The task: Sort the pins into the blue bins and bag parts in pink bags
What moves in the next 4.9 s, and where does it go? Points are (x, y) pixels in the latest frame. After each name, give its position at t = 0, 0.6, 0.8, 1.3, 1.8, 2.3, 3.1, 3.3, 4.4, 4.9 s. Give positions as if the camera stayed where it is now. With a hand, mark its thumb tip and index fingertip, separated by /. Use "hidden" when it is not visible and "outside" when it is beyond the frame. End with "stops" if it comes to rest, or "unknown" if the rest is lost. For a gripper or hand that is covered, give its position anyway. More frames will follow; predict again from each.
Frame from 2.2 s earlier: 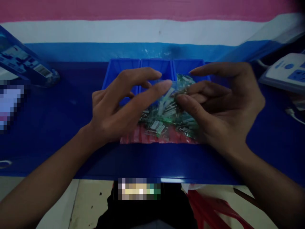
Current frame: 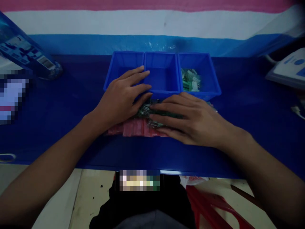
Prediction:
clear bag of white and green parts: (168, 108) (165, 108) (164, 108) (172, 98) (177, 97) (188, 76) (188, 79) stops
clear bag of white and green parts: (144, 111) (144, 111) (144, 111) (144, 111) (144, 111) (144, 111) (144, 111) (144, 111) (147, 112) (166, 101)
left hand: (151, 95)/(154, 88) (150, 95)/(153, 90) (150, 94)/(152, 90) (159, 102)/(173, 93) (155, 94)/(179, 81) (159, 86)/(165, 89) (151, 89)/(156, 84) (152, 94)/(155, 93) (147, 87)/(160, 75) (155, 96)/(159, 94)
right hand: (160, 131)/(152, 119) (167, 125)/(157, 118) (171, 118)/(159, 113) (187, 87)/(187, 85) (180, 91)/(183, 76) (194, 81)/(210, 40) (190, 87)/(189, 80) (184, 90)/(184, 79) (163, 120)/(155, 117) (176, 96)/(174, 84)

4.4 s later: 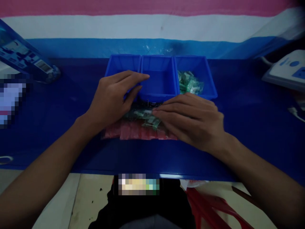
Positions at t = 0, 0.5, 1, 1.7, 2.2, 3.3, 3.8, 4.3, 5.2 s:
clear bag of white and green parts: (144, 115) (164, 104) (167, 93) (163, 95) (160, 81) (189, 78) stops
clear bag of white and green parts: (153, 123) (153, 123) (153, 123) (153, 123) (153, 123) (153, 123) (151, 121) (167, 100) (169, 88)
left hand: (144, 90)/(157, 78) (151, 99)/(155, 98) (143, 89)/(151, 90) (147, 92)/(152, 97) (147, 91)/(147, 89) (148, 87)/(142, 95) (149, 87)/(142, 97) (144, 91)/(164, 73) (148, 95)/(170, 68)
right hand: (160, 123)/(152, 120) (172, 99)/(170, 87) (176, 101)/(172, 91) (178, 96)/(179, 95) (178, 98)/(178, 80) (184, 93)/(179, 86) (161, 130)/(150, 122) (180, 97)/(177, 83) (178, 96)/(181, 81)

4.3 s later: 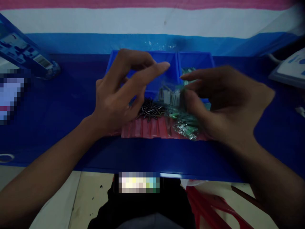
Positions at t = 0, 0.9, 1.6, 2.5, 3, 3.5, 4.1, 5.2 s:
clear bag of white and green parts: (171, 97) (174, 85) (163, 88) (174, 92) (228, 47) (192, 74) (194, 78) (194, 78)
clear bag of white and green parts: (185, 126) (185, 126) (185, 126) (185, 126) (185, 126) (185, 126) hidden (173, 102)
left hand: (147, 87)/(169, 67) (151, 92)/(177, 61) (161, 95)/(168, 48) (153, 97)/(171, 83) (143, 73)/(151, 36) (141, 76)/(153, 49) (142, 78)/(153, 68) (158, 105)/(174, 98)
right hand: (184, 95)/(182, 79) (183, 93)/(186, 76) (176, 108)/(173, 80) (188, 94)/(179, 88) (228, 48)/(257, 21) (190, 82)/(181, 82) (160, 125)/(149, 117) (186, 84)/(188, 82)

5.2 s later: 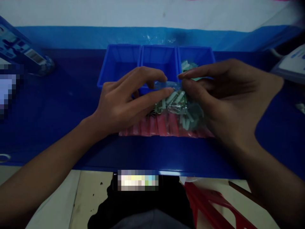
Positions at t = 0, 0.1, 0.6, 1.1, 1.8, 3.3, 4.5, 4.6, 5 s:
clear bag of white and green parts: (172, 99) (171, 98) (174, 86) (177, 89) (175, 81) (193, 64) stops
small dark metal pin: hidden hidden hidden hidden hidden hidden (165, 95) (164, 96) (166, 88)
left hand: (157, 102)/(173, 94) (155, 100)/(170, 92) (150, 86)/(181, 65) (158, 91)/(156, 94) (154, 87)/(150, 94) (147, 93)/(150, 87) (155, 96)/(153, 100) (158, 97)/(155, 98) (150, 89)/(150, 97)
right hand: (186, 79)/(188, 77) (181, 82)/(184, 76) (178, 91)/(184, 72) (179, 100)/(176, 85) (183, 94)/(186, 86) (157, 126)/(147, 121) (175, 97)/(175, 95) (175, 97)/(175, 95) (178, 89)/(183, 88)

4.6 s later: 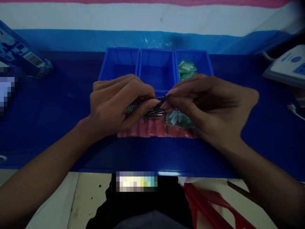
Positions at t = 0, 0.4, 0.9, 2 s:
small dark metal pin: (161, 98) (163, 91) (168, 62) hidden
clear bag of white and green parts: (179, 118) (179, 118) (179, 118) (176, 98)
left hand: (155, 99)/(152, 100) (147, 91)/(148, 99) (143, 90)/(145, 88) (151, 95)/(166, 79)
right hand: (171, 99)/(171, 97) (174, 92)/(179, 90) (172, 92)/(168, 67) (175, 98)/(176, 82)

